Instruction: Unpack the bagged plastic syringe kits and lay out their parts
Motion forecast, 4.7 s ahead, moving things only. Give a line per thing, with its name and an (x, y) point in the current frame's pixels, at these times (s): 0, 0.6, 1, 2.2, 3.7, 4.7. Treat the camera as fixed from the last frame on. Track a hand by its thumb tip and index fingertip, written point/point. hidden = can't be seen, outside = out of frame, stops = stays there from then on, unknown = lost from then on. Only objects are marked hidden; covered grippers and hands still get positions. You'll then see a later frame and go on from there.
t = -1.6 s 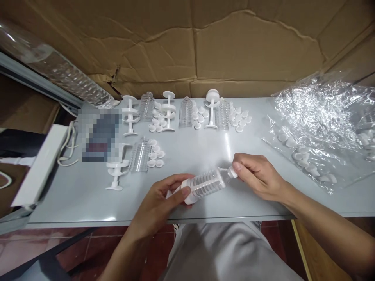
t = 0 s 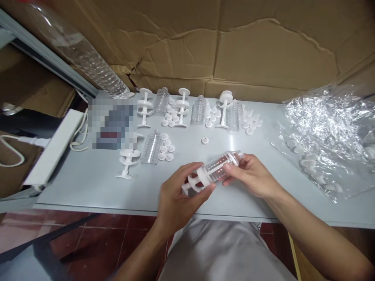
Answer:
white syringe plunger: (202, 176) (167, 162) (185, 147) (173, 154) stops
clear ribbed syringe barrel: (223, 166) (237, 160) (225, 169) (196, 144) (194, 140) (194, 140)
clear plastic kit bag: (311, 165) (311, 165) (311, 165) (311, 165) (305, 159) (276, 169)
left hand: (210, 183)/(200, 166) (177, 169)/(167, 159) (191, 150)/(183, 146) (200, 147)/(189, 139) (252, 199)/(254, 183) (253, 173)/(251, 165)
right hand: (224, 168)/(218, 171) (237, 156)/(232, 158) (216, 169)/(221, 167) (213, 153)/(213, 143) (284, 171)/(292, 156) (289, 175)/(289, 165)

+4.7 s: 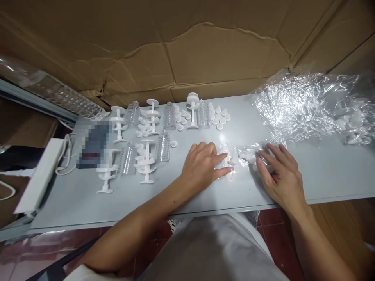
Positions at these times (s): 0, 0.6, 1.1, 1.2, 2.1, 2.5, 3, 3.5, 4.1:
small white nozzle: hidden (232, 161) (183, 142) (182, 143) (181, 146) stops
small white nozzle: hidden hidden hidden hidden hidden (221, 163) (179, 156) (179, 154) (180, 152)
clear plastic kit bag: (246, 158) (245, 164) (237, 164) (237, 163) (234, 162) (233, 163) (230, 164) (229, 163) (235, 162)
left hand: (227, 166)/(225, 160) (231, 165)/(229, 161) (183, 145)/(185, 141) (185, 144)/(189, 141) (209, 168)/(212, 171) (218, 168)/(219, 161) (175, 159)/(178, 157) (192, 165)/(194, 165) (222, 172)/(217, 174)
right hand: (260, 162)/(260, 152) (264, 163)/(265, 152) (260, 162)/(261, 153) (260, 162)/(261, 153) (249, 162)/(253, 153) (240, 162)/(245, 153) (239, 163)/(245, 154) (239, 163)/(244, 154) (235, 164)/(244, 153)

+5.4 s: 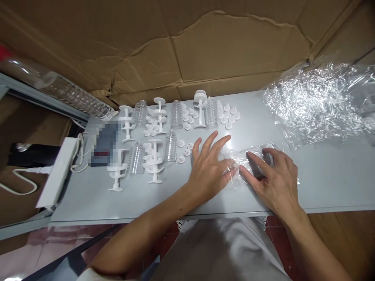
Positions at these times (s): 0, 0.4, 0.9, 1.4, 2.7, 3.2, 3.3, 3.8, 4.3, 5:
small white nozzle: (234, 165) (191, 160) hidden hidden (188, 158) stops
clear plastic kit bag: (246, 164) (240, 166) (240, 167) (240, 166) (239, 167) (238, 167) (238, 167) (238, 165) (246, 164) (262, 167)
left hand: (232, 168)/(230, 166) (188, 164)/(187, 161) (216, 178)/(215, 181) (213, 176)/(216, 181) (183, 155)/(187, 145) (194, 150)/(195, 151) (192, 149)/(194, 150) (198, 164)/(201, 161) (218, 170)/(215, 165) (217, 172)/(220, 175)
right hand: (242, 167)/(249, 155) (242, 167)/(250, 156) (242, 167)/(253, 155) (241, 167)/(253, 155) (240, 168)/(252, 155) (240, 168)/(252, 156) (240, 168)/(252, 156) (259, 165)/(258, 153) (282, 169)/(290, 155) (311, 148)/(311, 136)

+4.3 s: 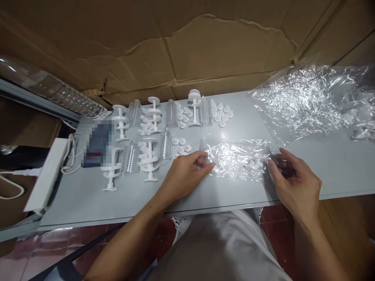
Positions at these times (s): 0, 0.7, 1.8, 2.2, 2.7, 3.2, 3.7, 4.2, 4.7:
small white nozzle: hidden hidden (223, 159) hidden hidden hidden (190, 153) stops
clear plastic kit bag: (239, 159) (253, 161) (256, 143) (254, 153) (250, 155) (246, 158) (242, 161) (246, 166) (254, 161)
left hand: (213, 166)/(210, 162) (211, 167)/(214, 170) (222, 165)/(226, 156) (208, 166)/(214, 166) (197, 172)/(204, 166) (193, 154)/(193, 155) (191, 153)/(189, 154) (230, 175)/(233, 168) (239, 175)/(239, 168)
right hand: (272, 162)/(280, 150) (296, 141)/(297, 131) (302, 120)/(303, 123) (293, 136)/(296, 140) (292, 146)/(303, 140) (276, 155)/(285, 143) (260, 156)/(259, 147) (263, 158)/(263, 142) (246, 163)/(249, 156)

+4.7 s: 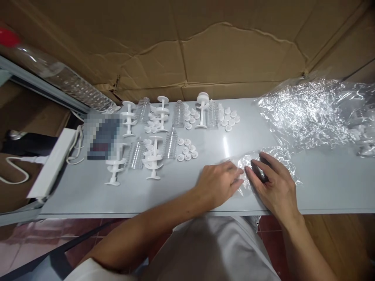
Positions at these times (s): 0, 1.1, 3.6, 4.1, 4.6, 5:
clear plastic kit bag: (258, 168) (240, 182) hidden hidden hidden hidden
pile of empty clear bags: (308, 112) (308, 112) (306, 104) (297, 104) (326, 97) (328, 109)
clear plastic kit bag: hidden hidden (361, 126) outside outside (256, 160)
clear syringe with white plunger and nozzle: hidden hidden hidden outside outside (260, 160)
left hand: (242, 181)/(242, 173) (193, 165)/(194, 165) (314, 153)/(295, 118) (311, 150)/(284, 118) (332, 149)/(316, 112) (248, 154)/(238, 138)
right hand: (250, 170)/(253, 162) (257, 191)/(261, 172) (340, 94)/(357, 105) outside (358, 151)/outside (274, 166)/(262, 156)

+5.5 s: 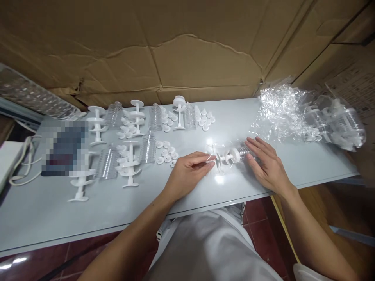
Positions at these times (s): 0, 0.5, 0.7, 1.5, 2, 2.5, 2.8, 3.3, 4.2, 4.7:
clear plastic kit bag: (231, 158) (235, 156) (237, 161) (255, 148) stops
clear syringe with white plunger and nozzle: (236, 155) (235, 158) (237, 164) (195, 196) (192, 189) (188, 193) (188, 193) (185, 193) (184, 196) (182, 194)
left hand: (215, 163)/(217, 161) (231, 168)/(228, 157) (232, 174)/(228, 172) (166, 214)/(164, 213) (188, 205)/(183, 180) (180, 203)/(181, 191) (177, 198)/(180, 191) (173, 203)/(175, 188) (173, 210)/(174, 191) (171, 209)/(171, 190)
right hand: (247, 158)/(244, 142) (252, 156)/(248, 139) (256, 153)/(247, 142) (231, 165)/(234, 180) (215, 165)/(229, 187) (218, 181)/(223, 198) (218, 180)/(227, 197) (217, 181)/(227, 198) (217, 184)/(225, 200) (215, 179)/(224, 197)

